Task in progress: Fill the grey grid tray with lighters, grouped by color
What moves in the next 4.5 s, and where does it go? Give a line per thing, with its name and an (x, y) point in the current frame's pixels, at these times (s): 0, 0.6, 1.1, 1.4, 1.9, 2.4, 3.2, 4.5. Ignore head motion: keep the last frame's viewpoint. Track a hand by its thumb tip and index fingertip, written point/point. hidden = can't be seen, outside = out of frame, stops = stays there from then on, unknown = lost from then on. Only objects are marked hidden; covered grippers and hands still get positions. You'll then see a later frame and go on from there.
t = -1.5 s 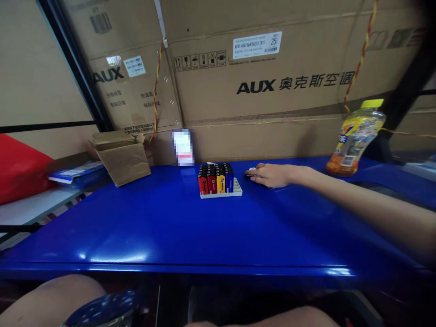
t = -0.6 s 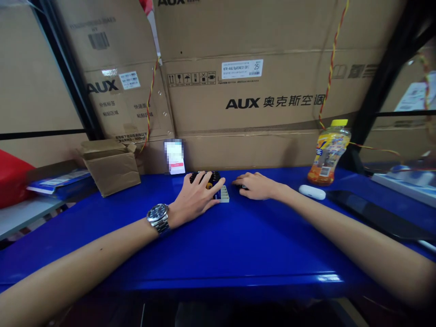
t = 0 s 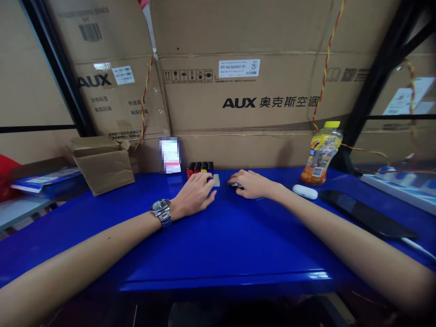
grey grid tray of colored lighters: (204, 174) (204, 174) (204, 174) (203, 175) (203, 181) (205, 181) stops
white lighter: (235, 185) (218, 190) (200, 178) (196, 186) (195, 188) (197, 189) (205, 196) (224, 178)
left hand: (215, 192)/(217, 183) (222, 201)/(222, 186) (210, 178)/(204, 181) (201, 173)/(199, 190) (199, 179)/(197, 188) (201, 180)/(198, 188) (209, 177)/(207, 207) (215, 186)/(211, 197)
right hand: (238, 189)/(228, 187) (219, 185)/(214, 186) (221, 186)/(214, 180) (218, 192)/(212, 188) (221, 198)/(215, 194) (223, 199)/(216, 196) (223, 193)/(213, 184) (229, 173)/(226, 167)

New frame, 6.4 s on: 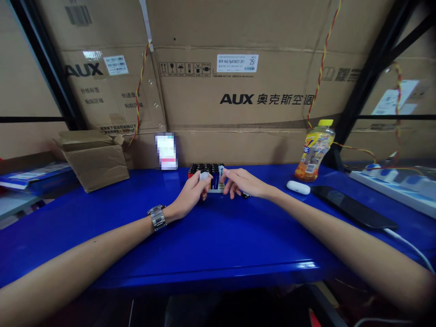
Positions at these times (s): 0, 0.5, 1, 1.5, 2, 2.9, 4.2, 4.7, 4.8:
white lighter: (204, 178) (198, 186) (198, 185) (205, 192) (222, 170) (222, 173) (226, 192) (226, 172) (224, 172)
left hand: (211, 176)/(211, 181) (201, 172)/(197, 193) (201, 175)/(198, 193) (209, 178)/(208, 201) (208, 177)/(210, 191) (214, 183)/(212, 194) stops
right hand: (222, 169)/(222, 184) (222, 172)/(223, 187) (222, 174)/(222, 188) (216, 192)/(207, 178) (227, 172)/(227, 167) (230, 170)/(227, 161) (227, 192)/(228, 196) (229, 175)/(229, 172) (226, 175)/(227, 172)

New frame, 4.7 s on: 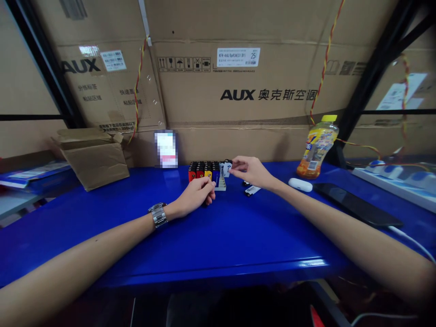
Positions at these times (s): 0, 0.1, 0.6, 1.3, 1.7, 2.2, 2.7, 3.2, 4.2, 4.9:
white lighter: (246, 183) (246, 183) (246, 183) (246, 183) (246, 183) (247, 181) (222, 179) (216, 181) (203, 185) (216, 176)
left hand: (216, 182)/(213, 193) (217, 182)/(213, 193) (217, 181)/(213, 193) (217, 182)/(213, 193) (217, 182)/(213, 193) (217, 182)/(213, 193) (224, 188)/(220, 183) (214, 172)/(208, 190) (216, 187)/(204, 195) (218, 193)/(215, 178)
right hand: (230, 172)/(229, 169) (227, 172)/(228, 169) (224, 172)/(226, 170) (235, 167)/(229, 166) (240, 171)/(226, 163) (247, 184)/(242, 182) (221, 178)/(228, 172) (223, 172)/(224, 175) (222, 184)/(221, 185) (223, 172)/(223, 169)

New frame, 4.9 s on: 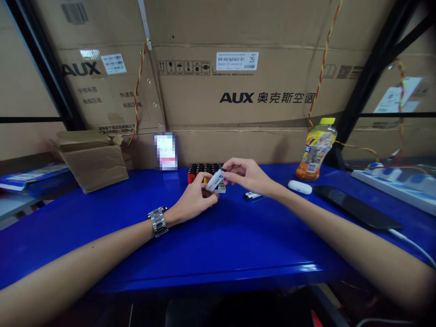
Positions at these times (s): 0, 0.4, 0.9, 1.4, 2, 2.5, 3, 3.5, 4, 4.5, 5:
white lighter: (216, 180) (227, 174) (223, 178) (222, 177) hidden hidden hidden hidden hidden hidden hidden
white lighter: (253, 195) (253, 195) (253, 195) (252, 192) (217, 185) (203, 182) (201, 186) (202, 186) (209, 189) (227, 174) (226, 179)
left hand: (218, 196)/(215, 181) (214, 194)/(213, 184) (214, 194)/(213, 185) (215, 194)/(215, 190) (221, 191)/(219, 194) (212, 177)/(209, 191) (214, 187)/(202, 197) (214, 186)/(203, 196) (221, 199)/(214, 196) (212, 192)/(206, 185) (202, 176)/(197, 174)
right hand: (223, 175)/(223, 172) (231, 168)/(233, 167) (228, 176)/(221, 170) (259, 198)/(249, 195) (217, 184)/(218, 179) (224, 175)/(223, 178) (224, 180)/(223, 182) (221, 183)/(221, 185) (212, 189)/(214, 188) (231, 170)/(232, 170) (227, 175)/(224, 171)

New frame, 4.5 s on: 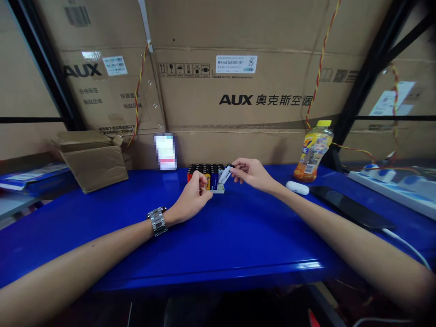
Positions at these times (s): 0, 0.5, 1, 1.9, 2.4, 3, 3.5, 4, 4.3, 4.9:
grey grid tray of colored lighters: (206, 177) (206, 177) (212, 179) (234, 174) (211, 175) stops
white lighter: hidden hidden hidden (202, 188) (212, 202) (208, 188) (209, 182) (201, 184) (199, 186) (195, 190)
left hand: (211, 192)/(205, 185) (201, 176)/(196, 175) unknown
right hand: (229, 170)/(231, 171) (225, 175)/(222, 172) (219, 188)/(225, 156) (238, 179)/(237, 157) (220, 180)/(223, 159) (218, 183)/(233, 193) (211, 185)/(212, 187) (209, 190)/(202, 186) (210, 194)/(207, 196) (211, 198)/(207, 199)

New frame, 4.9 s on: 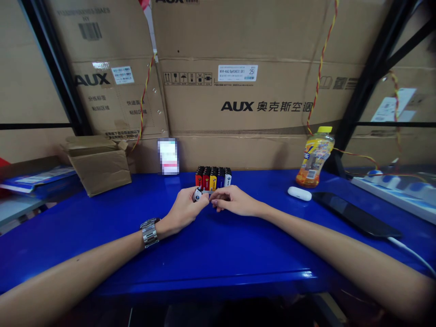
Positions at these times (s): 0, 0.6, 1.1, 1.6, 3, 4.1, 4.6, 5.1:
grey grid tray of colored lighters: (213, 179) (213, 179) (213, 179) (213, 179) (213, 179) (226, 184) (226, 185) (212, 179)
white lighter: (198, 194) (199, 194) (214, 186) (229, 182) (228, 183) (240, 184) hidden hidden
left hand: (209, 196)/(200, 202) (209, 203)/(203, 202) (212, 203)/(210, 184) (209, 201)/(208, 189) (206, 201)/(208, 193) (221, 160)/(216, 156) (244, 172)/(242, 170) (223, 166)/(222, 167)
right hand: (212, 203)/(209, 204) (212, 197)/(209, 197) (218, 181)/(221, 181) (230, 179)/(233, 176) (230, 181)/(226, 175) (240, 161)/(231, 160) (251, 157)/(243, 160) (223, 195)/(225, 167)

